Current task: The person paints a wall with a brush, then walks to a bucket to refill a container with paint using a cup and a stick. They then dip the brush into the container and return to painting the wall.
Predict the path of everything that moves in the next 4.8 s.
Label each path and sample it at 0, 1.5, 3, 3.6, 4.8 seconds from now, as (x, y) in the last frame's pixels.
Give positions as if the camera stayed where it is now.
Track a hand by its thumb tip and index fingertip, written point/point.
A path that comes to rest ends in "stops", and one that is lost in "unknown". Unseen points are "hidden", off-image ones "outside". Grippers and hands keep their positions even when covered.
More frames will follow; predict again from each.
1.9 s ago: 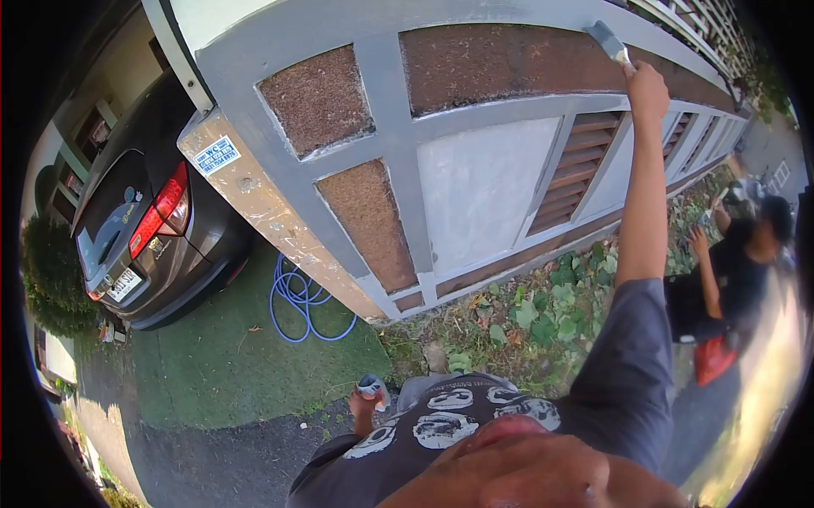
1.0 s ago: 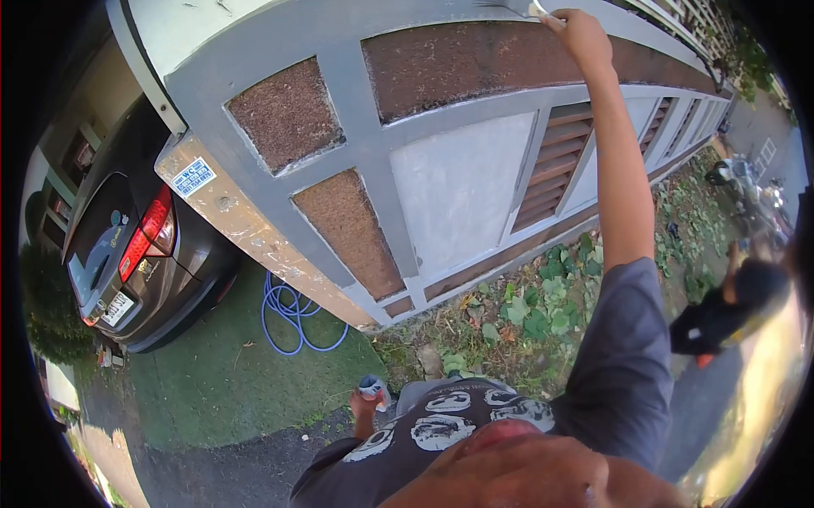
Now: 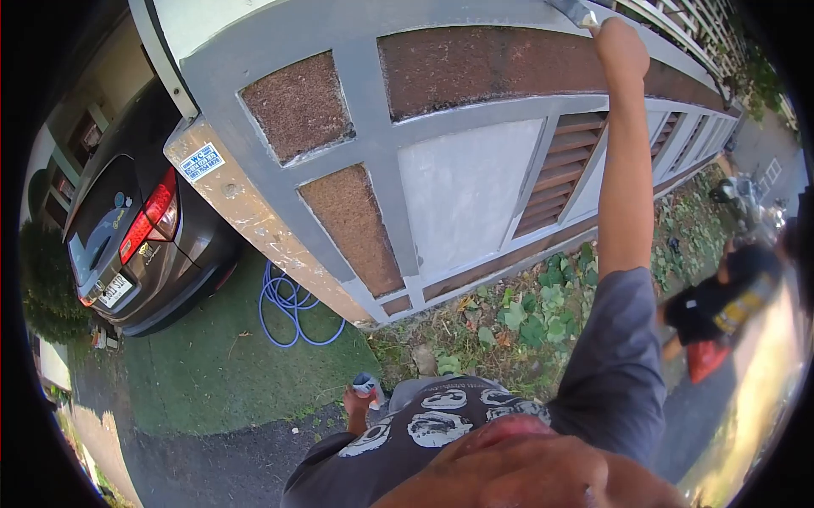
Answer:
flat paintbrush: (582, 17) (414, 40) (591, 10) (436, 17) (430, 38)
small plastic paint cup: (365, 386) (367, 389) (369, 380) (363, 380) (353, 369)
left hand: (378, 395)/(348, 383) (380, 398)/(350, 386) (381, 390)/(352, 374) (374, 390)/(347, 371) (364, 380)/(341, 363)
right hand: (591, 25)/(606, 32) (425, 62)/(431, 69) (586, 14)/(610, 22) (446, 14)/(465, 7) (463, 55)/(475, 55)

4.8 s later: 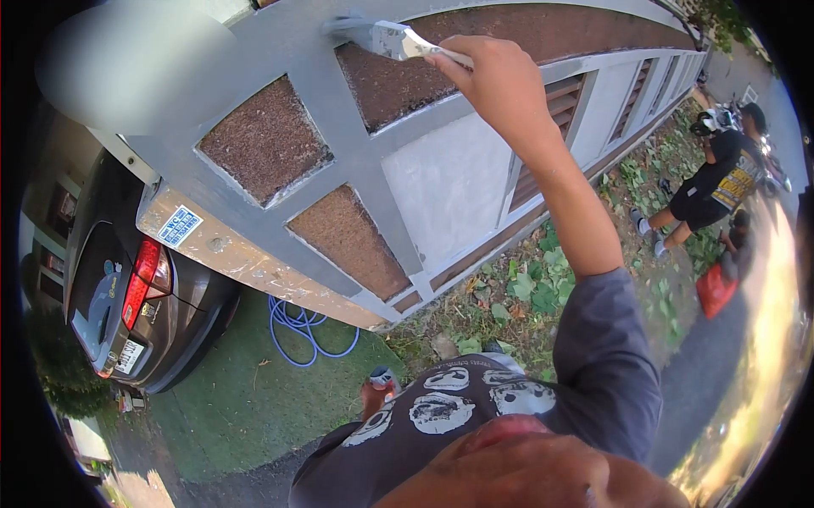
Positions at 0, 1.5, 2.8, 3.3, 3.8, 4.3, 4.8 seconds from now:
flat paintbrush: (397, 41) (512, 47) (457, 20) (520, 12) (596, 13) (569, 12) (460, 19)
small plastic paint cup: (380, 380) (408, 378) (403, 369) (406, 369) (411, 365) (403, 362) (397, 371)
left hand: (394, 388)/(368, 376) (422, 384)/(392, 377) (417, 376)/(383, 367) (421, 376)/(387, 368) (426, 372)/(392, 363) (420, 370)/(387, 360) (412, 378)/(381, 368)
right hand: (440, 55)/(452, 51) (520, 76)/(523, 88) (477, 24)/(486, 17) (531, 19)/(540, 14) (606, 24)/(613, 18) (583, 21)/(583, 25) (495, 41)/(499, 30)

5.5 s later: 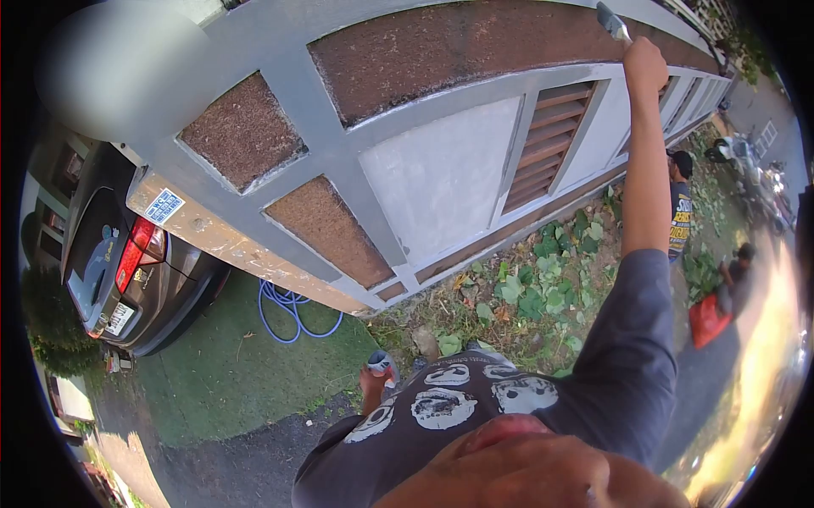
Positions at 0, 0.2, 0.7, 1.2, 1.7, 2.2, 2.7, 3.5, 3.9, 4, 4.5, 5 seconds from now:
flat paintbrush: (617, 28) (569, 11) (383, 28) (413, 264) (404, 324) (393, 339) (395, 332) (385, 330) (381, 327) (384, 325) (404, 317) (405, 314)
small plastic paint cup: (378, 364) (379, 368) (367, 367) (361, 332) (383, 317) (380, 321) (375, 324) (378, 323) (382, 319) (384, 316) (392, 309) (392, 310)
left hand: (393, 372)/(362, 361) (394, 375)/(363, 365) (379, 375)/(351, 363) (371, 346)/(339, 321) (381, 330)/(354, 294) (381, 337)/(347, 302) (376, 338)/(340, 305) (381, 342)/(345, 306) (383, 338)/(347, 300) (385, 336)/(349, 298) (389, 329)/(353, 291) (389, 329)/(357, 291)
right hand: (619, 36)/(630, 43) (577, 22)/(592, 29) (406, 50)/(421, 47) (432, 287)/(439, 278) (425, 341)/(432, 328) (416, 353)/(424, 343) (414, 339)/(425, 341) (382, 338)/(386, 325) (390, 337)/(395, 324) (393, 338)/(399, 324) (413, 327)/(419, 315) (416, 323)/(424, 313)

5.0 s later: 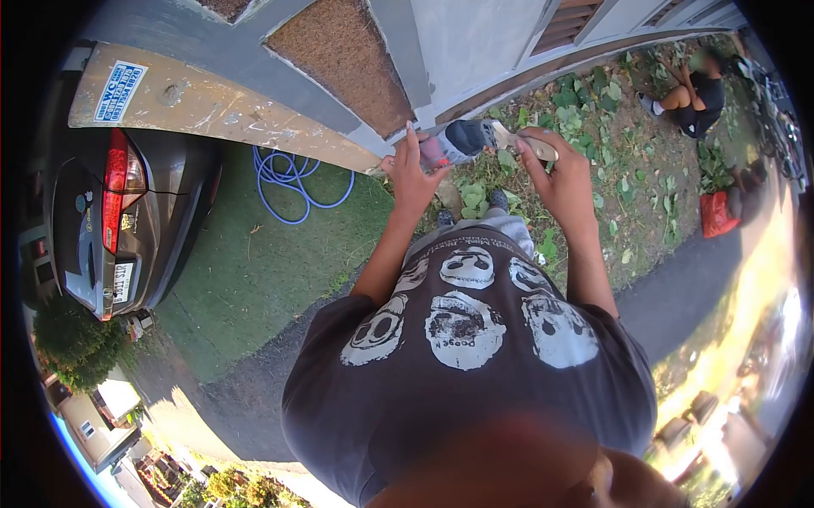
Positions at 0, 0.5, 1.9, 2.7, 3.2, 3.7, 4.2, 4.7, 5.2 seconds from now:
flat paintbrush: (504, 137) (498, 141) (532, 137) (571, 44) hidden hidden hidden hidden hidden
small plastic paint cup: (453, 144) (454, 145) (445, 152) (424, 171) (426, 187) (428, 198) stops
left hand: (448, 169)/(407, 124) (448, 172)/(408, 127) (443, 178)/(397, 134) (431, 189)/(390, 160) (437, 203)/(396, 180) (440, 209)/(397, 194) stops
right hand: (522, 148)/(527, 135) (514, 153)/(519, 137) (570, 153)/(564, 146) (576, 76)/(569, 80) outside outside outside outside outside

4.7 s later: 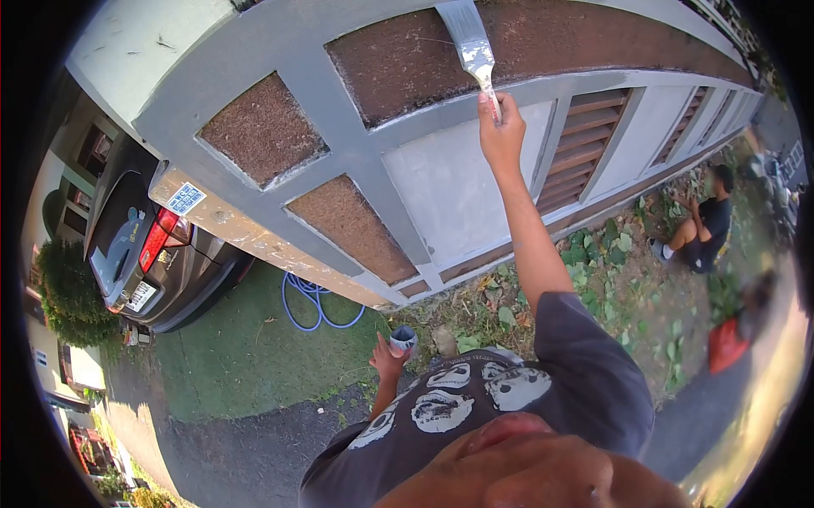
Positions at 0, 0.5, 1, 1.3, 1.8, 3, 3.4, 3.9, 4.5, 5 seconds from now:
flat paintbrush: (477, 58) (518, 49) (547, 47) (555, 45) (592, 45) (602, 46) (614, 44) (593, 20) (618, 5) (662, 24)
small plastic paint cup: (402, 340) (402, 343) (407, 341) (413, 341) (422, 337) (427, 336) (428, 339) (427, 338) (430, 344) (427, 349)
left hand: (412, 352)/(377, 333) (413, 354)/(378, 334) (419, 353)/(384, 333) (424, 352)/(389, 332) (433, 349)/(398, 331) (438, 348)/(403, 331) (439, 352)/(403, 333) (440, 349)/(405, 332) (443, 354)/(406, 340) (438, 360)/(403, 342)
right hand: (482, 96)/(486, 101) (518, 84)/(520, 92) (543, 80)/(543, 87) (559, 75)/(559, 83) (590, 72)/(588, 79) (602, 71)/(600, 78) (613, 69)/(612, 76) (604, 39)/(603, 37) (630, 21)/(635, 16) (665, 35)/(670, 33)

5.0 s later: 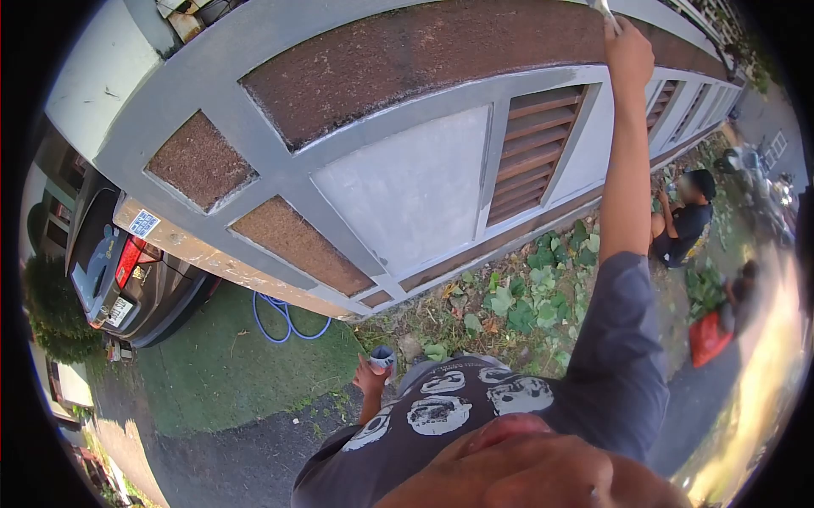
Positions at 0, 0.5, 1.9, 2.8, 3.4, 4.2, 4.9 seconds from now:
flat paintbrush: (603, 9) (395, 5) (622, 17) (641, 29) (551, 5) (581, 4) (633, 20)
small plastic paint cup: (380, 359) (373, 348) (430, 333) (437, 335) (439, 329) (439, 336) (434, 343)
left hand: (392, 370)/(357, 353) (383, 360)/(352, 339) (444, 345)/(407, 328) (450, 347)/(414, 330) (452, 341)/(416, 324) (451, 347)/(415, 332) (447, 352)/(410, 337)
right hand: (606, 20)/(614, 18) (434, 29)/(449, 17) (634, 27)/(637, 27) (650, 41)/(652, 40) (591, 17)/(590, 17) (603, 17)/(606, 17) (642, 30)/(645, 28)

